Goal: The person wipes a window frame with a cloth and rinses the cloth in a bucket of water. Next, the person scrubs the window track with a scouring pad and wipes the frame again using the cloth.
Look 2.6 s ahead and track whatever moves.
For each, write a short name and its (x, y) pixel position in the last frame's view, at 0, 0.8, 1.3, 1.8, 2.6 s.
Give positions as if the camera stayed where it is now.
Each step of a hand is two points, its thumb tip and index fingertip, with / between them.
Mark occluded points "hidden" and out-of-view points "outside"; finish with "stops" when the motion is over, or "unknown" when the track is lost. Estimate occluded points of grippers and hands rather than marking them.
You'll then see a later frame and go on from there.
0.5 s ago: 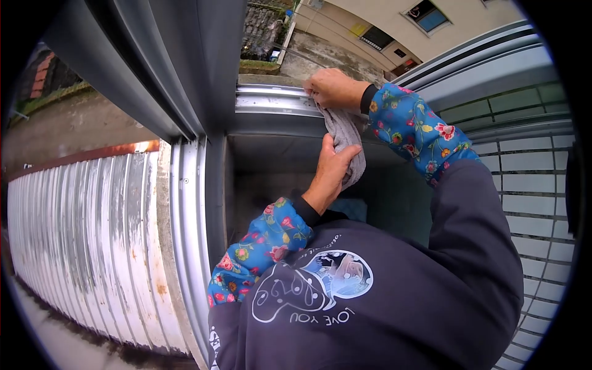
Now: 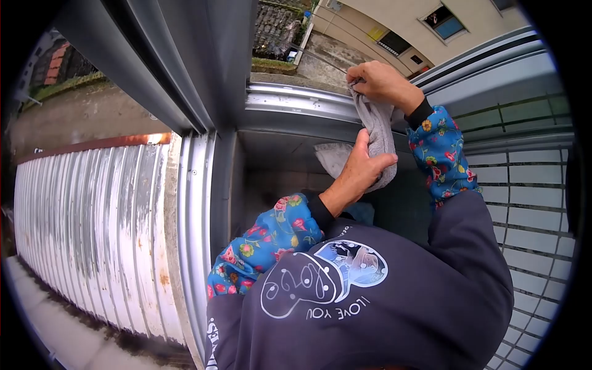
grey cloth: (376, 134) (321, 122) (259, 235) (260, 272) (224, 266)
left hand: (388, 155)/(379, 131) (311, 160)/(307, 145) (255, 227)/(248, 215) (254, 257)/(241, 244) (220, 354)/(186, 318)
right hand: (354, 84)/(349, 79) (336, 58)/(324, 55) (234, 248)/(228, 251) (238, 293)/(233, 295) (199, 230)/(163, 208)

